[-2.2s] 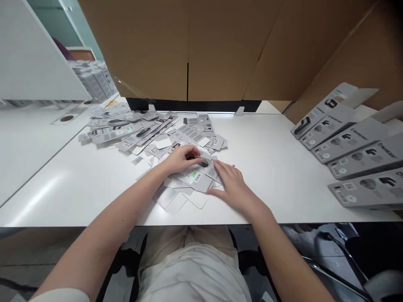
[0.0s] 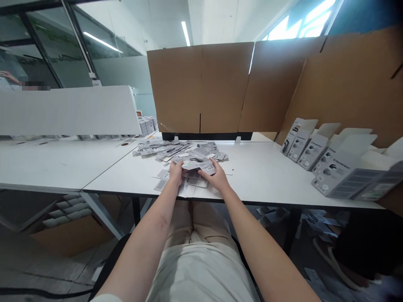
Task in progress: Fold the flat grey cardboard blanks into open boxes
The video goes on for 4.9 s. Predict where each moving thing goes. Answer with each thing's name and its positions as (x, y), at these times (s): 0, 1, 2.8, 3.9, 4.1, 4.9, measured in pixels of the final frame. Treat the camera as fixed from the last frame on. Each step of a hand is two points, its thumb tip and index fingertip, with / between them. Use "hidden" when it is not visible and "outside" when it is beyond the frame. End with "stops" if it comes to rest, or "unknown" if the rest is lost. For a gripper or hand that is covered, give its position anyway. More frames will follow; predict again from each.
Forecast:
grey printed cardboard box blank: (195, 164) (200, 152) (193, 160) (188, 160) (189, 160) (193, 163)
left hand: (184, 161)/(176, 157) (194, 157)/(177, 152) (184, 162)/(184, 156) (185, 152)/(190, 158) (186, 152)/(192, 159) (196, 158)/(193, 158)
right hand: (198, 171)/(207, 158) (214, 158)/(213, 167) (196, 176)/(200, 171) (190, 192)/(190, 169) (190, 191)/(191, 166) (210, 163)/(207, 169)

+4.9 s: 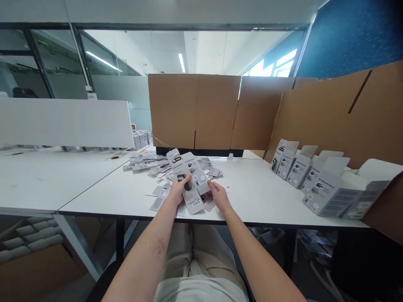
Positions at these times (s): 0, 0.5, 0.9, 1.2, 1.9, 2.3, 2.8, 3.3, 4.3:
grey printed cardboard box blank: (190, 180) (193, 190) (192, 188) (193, 188) (190, 179) (189, 182) (191, 183) (193, 181) (189, 176)
left hand: (193, 174)/(189, 174) (189, 172)/(187, 173) (186, 172)/(183, 174) (188, 171)/(185, 172) (187, 167)/(189, 169) (181, 168)/(187, 172) (190, 172)/(192, 176) (193, 172)/(195, 176) (180, 166)/(190, 170)
right hand: (207, 180)/(204, 186) (204, 186)/(203, 192) (202, 186)/(203, 192) (204, 185)/(205, 190) (198, 193)/(198, 180) (197, 196)/(199, 189) (195, 195)/(198, 198) (200, 185)/(204, 198) (194, 192)/(200, 201)

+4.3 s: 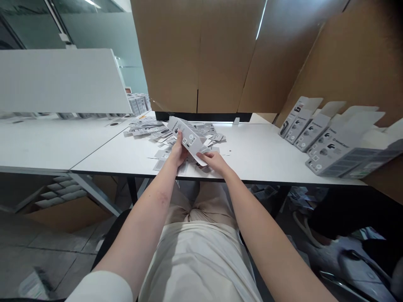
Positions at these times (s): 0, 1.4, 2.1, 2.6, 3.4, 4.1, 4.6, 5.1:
left hand: (180, 129)/(191, 134) (188, 135)/(193, 137) (177, 131)/(186, 134) (174, 131)/(184, 131) (179, 133)/(185, 136) (182, 134)/(187, 137) stops

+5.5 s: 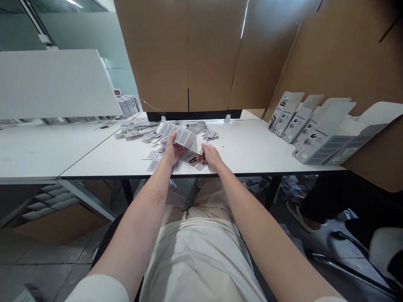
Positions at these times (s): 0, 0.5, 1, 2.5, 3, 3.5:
left hand: (175, 131)/(180, 135) (169, 131)/(176, 134) (176, 130)/(181, 135) (187, 134)/(184, 136) stops
right hand: (197, 141)/(199, 156) (196, 143)/(201, 138) (193, 152)/(199, 133) (194, 152)/(199, 135) (194, 150)/(199, 135) (195, 146)/(199, 136)

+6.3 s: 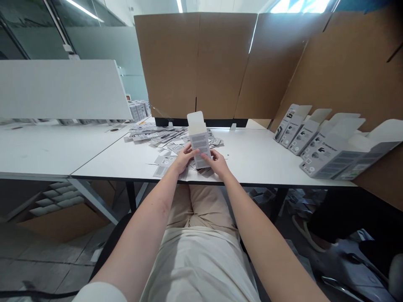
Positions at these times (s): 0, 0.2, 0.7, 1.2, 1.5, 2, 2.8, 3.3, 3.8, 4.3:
grey printed cardboard box blank: (200, 145) (206, 144) (267, 151) (303, 153) (306, 152) (316, 149) (311, 154) stops
grey printed cardboard box blank: (196, 162) (196, 162) (196, 162) (196, 162) (196, 162) (196, 162) (196, 162) (192, 154) (187, 143) (195, 144)
left hand: (200, 150)/(199, 145) (185, 136)/(194, 145) (193, 140)/(195, 150) (194, 141)/(196, 150) (194, 141)/(195, 151) (195, 140)/(196, 150) (199, 142)/(194, 155) (192, 169)/(181, 162) unknown
right hand: (199, 154)/(202, 152) (203, 152)/(210, 152) (254, 163)/(266, 164) (285, 167)/(309, 168) (283, 167)/(314, 166) (289, 166)/(322, 167) (196, 172)/(203, 161) (204, 162)/(202, 162) (203, 160)/(199, 163) (208, 157)/(207, 157)

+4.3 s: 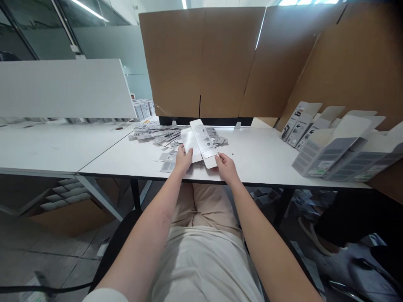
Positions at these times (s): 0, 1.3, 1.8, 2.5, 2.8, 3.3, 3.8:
grey printed cardboard box blank: (199, 143) (197, 146) (194, 149) (199, 148) (200, 149) (203, 156) (203, 157)
left hand: (194, 147)/(186, 143) (182, 142)/(198, 137) (180, 136)/(202, 143) (196, 138)/(197, 143) (203, 144)/(199, 144) (203, 143)/(202, 146) (200, 144)/(200, 146)
right hand: (213, 155)/(211, 156) (206, 160)/(208, 159) (201, 160)/(208, 160) (206, 158)/(208, 157) (208, 156)/(210, 156) stops

